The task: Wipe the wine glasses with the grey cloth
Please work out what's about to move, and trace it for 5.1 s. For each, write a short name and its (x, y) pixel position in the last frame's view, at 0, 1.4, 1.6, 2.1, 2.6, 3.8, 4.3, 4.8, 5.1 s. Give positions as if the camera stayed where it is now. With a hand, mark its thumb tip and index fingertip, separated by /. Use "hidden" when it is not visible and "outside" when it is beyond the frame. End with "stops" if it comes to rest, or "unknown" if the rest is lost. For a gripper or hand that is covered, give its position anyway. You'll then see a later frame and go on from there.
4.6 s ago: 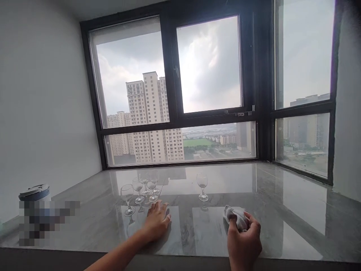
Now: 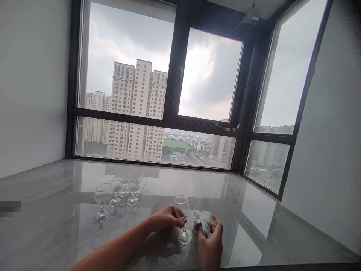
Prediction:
grey cloth: (204, 223) (202, 226) (201, 225) (204, 228) (204, 226) (196, 225) (194, 222) stops
clear wine glass: (133, 192) (133, 192) (133, 192) (133, 192) (139, 189) (186, 219) stops
clear wine glass: (183, 218) (183, 191) stops
left hand: (186, 228)/(187, 224) (168, 194)/(170, 196) (150, 184)/(147, 180) (142, 183)/(128, 179) (143, 186)/(134, 186) (174, 220)/(186, 210) stops
right hand: (200, 219)/(212, 216) (202, 219)/(209, 217) (201, 218)/(207, 216) (205, 220)/(211, 218) (205, 220)/(210, 219) (194, 222)/(200, 214) (194, 221)/(200, 210) (194, 222)/(203, 215) (191, 223)/(199, 213)

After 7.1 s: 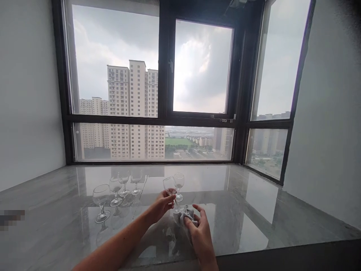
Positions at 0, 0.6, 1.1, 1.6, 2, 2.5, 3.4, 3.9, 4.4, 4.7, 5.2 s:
grey cloth: (187, 218) (207, 208) (205, 209) (206, 210) (204, 210) (206, 211) (202, 210) (192, 214) (199, 216) (199, 212) (198, 212)
clear wine glass: (102, 202) (102, 202) (102, 202) (102, 202) (102, 202) (102, 202) (191, 207) (184, 214) (192, 215) (189, 213) (187, 212)
clear wine glass: (171, 191) (178, 198) (179, 197) (181, 193) stops
left hand: (176, 196)/(175, 192) (181, 204)/(179, 203) (180, 207)/(183, 206) (182, 203)/(182, 202) (151, 187)/(149, 185) (131, 195)/(131, 190) (176, 217)/(180, 205) (174, 217)/(181, 205) (178, 219)/(186, 207) (177, 217)/(184, 204) (175, 217)/(183, 202)
right hand: (187, 212)/(193, 205) (213, 208)/(218, 205) (211, 208)/(215, 205) (212, 208)/(216, 206) (208, 208)/(213, 206) (212, 209)/(215, 207) (206, 207)/(212, 205) (189, 220)/(192, 203) (196, 215)/(207, 200) (194, 212)/(201, 200) (200, 212)/(211, 199)

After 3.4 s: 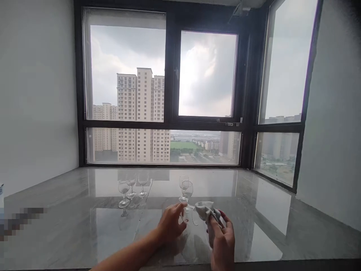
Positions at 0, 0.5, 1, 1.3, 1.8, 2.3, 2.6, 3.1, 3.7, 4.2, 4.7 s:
grey cloth: (208, 215) (198, 218) (205, 221) (205, 216) (204, 216) (201, 218) (199, 216) (198, 219) (198, 218) (191, 215) (200, 215)
clear wine glass: (197, 211) (190, 217) (199, 219) (195, 217) (193, 215) (193, 218) (191, 215) (192, 218) (183, 215) (188, 238) (188, 240)
left hand: (182, 221)/(186, 209) (180, 220)/(187, 209) (184, 223)/(191, 211) (183, 221)/(190, 207) (181, 221)/(189, 206) (184, 220)/(190, 208) (180, 218)/(188, 205) (180, 223)/(191, 208) (189, 220)/(184, 216) (186, 224)/(187, 227) (193, 235)/(195, 231)
right hand: (212, 212)/(219, 210) (195, 224)/(197, 206) (202, 219)/(214, 204) (200, 216)/(207, 204) (205, 217)/(217, 204) (200, 217)/(213, 204) (198, 215)/(212, 200) (199, 216)/(209, 203) (196, 212)/(206, 205) (196, 210)/(207, 205) (204, 210)/(215, 212)

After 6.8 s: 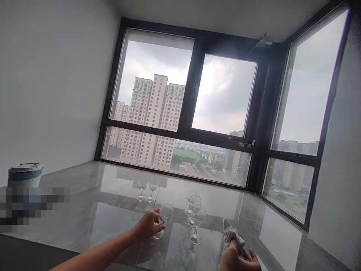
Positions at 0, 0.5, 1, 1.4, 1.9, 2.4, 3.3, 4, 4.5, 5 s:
grey cloth: (233, 240) (211, 232) (206, 239) (219, 238) (221, 240) (218, 241) (211, 246) (207, 246) (182, 248) (190, 249)
clear wine glass: (164, 219) (188, 215) (190, 228) (180, 207) (182, 199) stops
clear wine glass: (142, 188) (142, 188) (142, 188) (142, 188) (142, 188) (142, 188) (169, 200) (184, 233) (174, 225) (174, 214)
left hand: (164, 226)/(164, 228) (178, 223)/(179, 225) (187, 235)/(183, 238) (180, 212)/(177, 215) (172, 205)/(170, 207) (141, 193)/(135, 184) (162, 205)/(164, 206) (175, 222)/(174, 226) (178, 227)/(177, 229) (175, 227)/(174, 227)
right hand: (233, 236)/(250, 248) (210, 234)/(228, 234) (205, 240)/(216, 239) (220, 239)/(231, 239) (222, 240)/(230, 238) (219, 240)/(230, 240) (213, 244)/(222, 241) (203, 243)/(214, 241) (187, 243)/(195, 236) (195, 244)/(201, 235)

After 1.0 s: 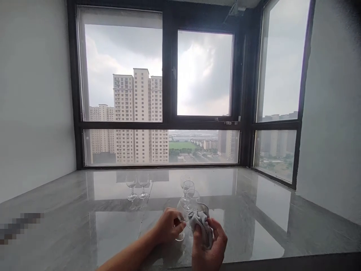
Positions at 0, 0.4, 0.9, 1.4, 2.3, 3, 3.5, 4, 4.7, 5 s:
grey cloth: (200, 224) (215, 219) (216, 220) (214, 222) (207, 230) (201, 231) (177, 240) (185, 238) (180, 229) (180, 226)
clear wine glass: (183, 217) (173, 198) (174, 190) stops
clear wine glass: (131, 187) (131, 187) (131, 187) (131, 187) (160, 193) (178, 223) (167, 218) (167, 206) (170, 204) (172, 202)
left hand: (183, 224)/(179, 228) (175, 202)/(173, 206) (165, 198)/(164, 200) (131, 193)/(123, 186) (153, 200)/(157, 201) (167, 214)/(167, 219) (172, 219)/(171, 221) (170, 218)/(169, 219) (170, 217)/(170, 217) (171, 216)/(173, 217)
right hand: (199, 225)/(211, 221) (215, 220)/(226, 216) (217, 220)/(225, 216) (214, 221)/(225, 218) (208, 227)/(218, 221) (197, 229)/(208, 224) (181, 234)/(189, 223) (189, 232)/(196, 221) (188, 227)/(193, 213) (188, 224)/(192, 214)

